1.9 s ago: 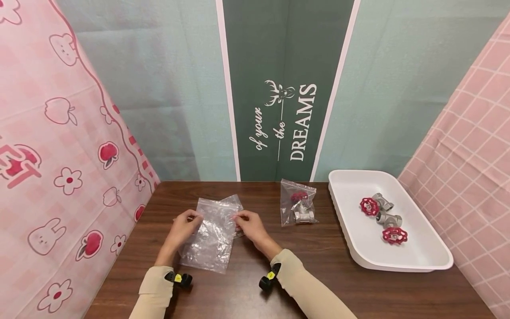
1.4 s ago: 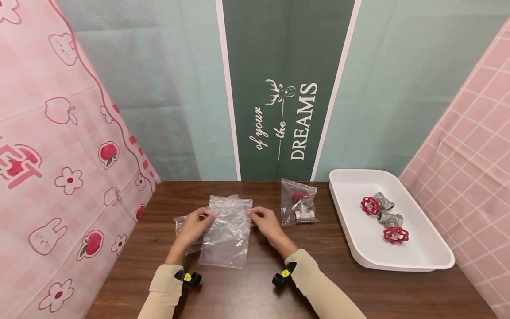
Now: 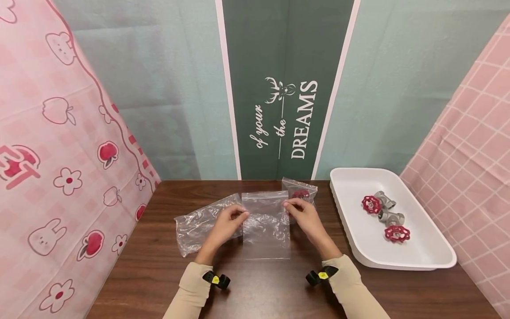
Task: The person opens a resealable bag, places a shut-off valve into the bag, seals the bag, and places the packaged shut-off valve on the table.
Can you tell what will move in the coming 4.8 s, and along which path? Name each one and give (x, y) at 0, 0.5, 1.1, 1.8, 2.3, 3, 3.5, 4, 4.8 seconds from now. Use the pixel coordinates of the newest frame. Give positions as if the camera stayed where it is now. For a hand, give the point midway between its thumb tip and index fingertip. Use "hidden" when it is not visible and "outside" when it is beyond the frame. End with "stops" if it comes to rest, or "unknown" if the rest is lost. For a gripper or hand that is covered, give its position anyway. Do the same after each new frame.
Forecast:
left hand: (253, 216) (258, 215) (251, 202) (269, 196) (268, 204) (275, 207) (280, 212) (281, 216) (276, 218)
right hand: (289, 206) (295, 207) (296, 207) (290, 213) (288, 214) (290, 203) (287, 208) (290, 213) (294, 215)

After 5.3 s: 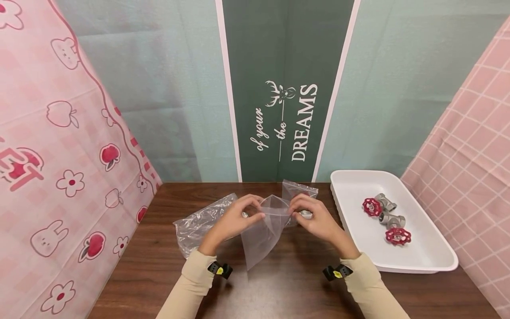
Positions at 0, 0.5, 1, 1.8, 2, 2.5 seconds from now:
right hand: (297, 216) (297, 215) (295, 216) (313, 204) (322, 201) (345, 197)

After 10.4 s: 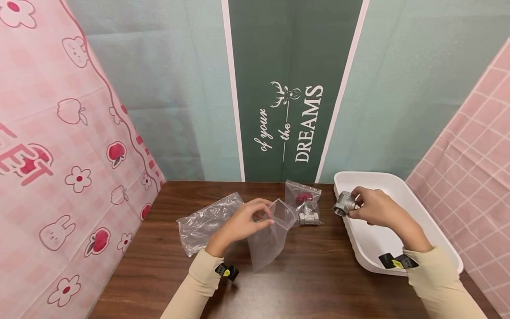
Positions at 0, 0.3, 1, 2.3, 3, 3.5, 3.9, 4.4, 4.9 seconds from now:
metal shut-off valve with red handwheel: (355, 206) (351, 206) (339, 204) (321, 212) (310, 217) (305, 221) (301, 222) (298, 227) (295, 231)
left hand: (277, 223) (278, 224) (278, 225) (284, 229) (285, 229) (285, 230) (284, 234) stops
right hand: (357, 210) (352, 209) (341, 207) (323, 213) (314, 218) (308, 223) (305, 226) (303, 230) (296, 234)

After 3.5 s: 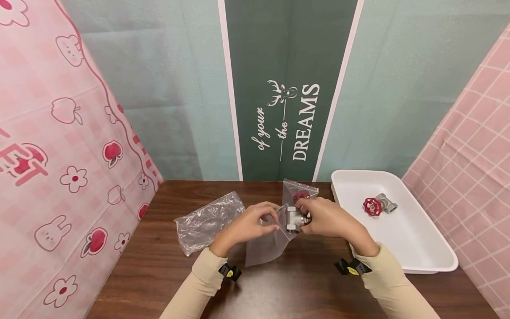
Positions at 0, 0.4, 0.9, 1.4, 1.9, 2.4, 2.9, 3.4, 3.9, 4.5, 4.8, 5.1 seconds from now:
clear resealable plastic bag: (269, 237) (266, 240) (264, 242) (264, 242) (263, 244) (265, 246) stops
metal shut-off valve with red handwheel: (302, 219) (298, 221) (296, 226) (292, 229) (289, 231) (284, 234) (281, 236) (280, 236) (279, 238) (277, 240) (275, 240) (273, 240)
left hand: (283, 228) (282, 232) (282, 235) (282, 235) (281, 235) (283, 238) (283, 241) (281, 242) (281, 244) (282, 243) (281, 241) (280, 238)
right hand: (306, 221) (303, 224) (301, 228) (294, 232) (292, 233) (292, 239) (290, 243) (286, 234) stops

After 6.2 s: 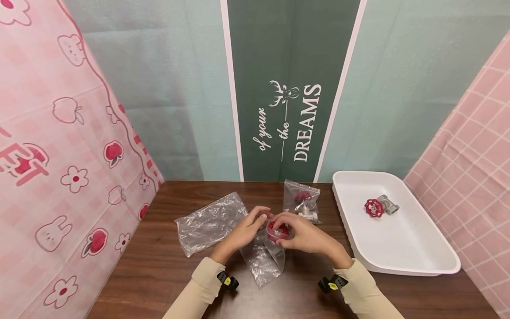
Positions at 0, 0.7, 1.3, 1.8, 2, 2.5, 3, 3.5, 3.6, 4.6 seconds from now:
clear resealable plastic bag: (265, 253) (265, 254) (266, 253) (266, 252) (266, 251) (268, 248) (273, 244) (276, 240) (276, 240) (276, 233)
left hand: (275, 216) (273, 223) (270, 221) (264, 221) (263, 221) (263, 221) (265, 222) (265, 221) (265, 220) (263, 215)
right hand: (282, 239) (283, 239) (284, 240) (287, 234) (290, 228) (297, 227) (298, 221) (300, 219) (300, 219) (304, 212)

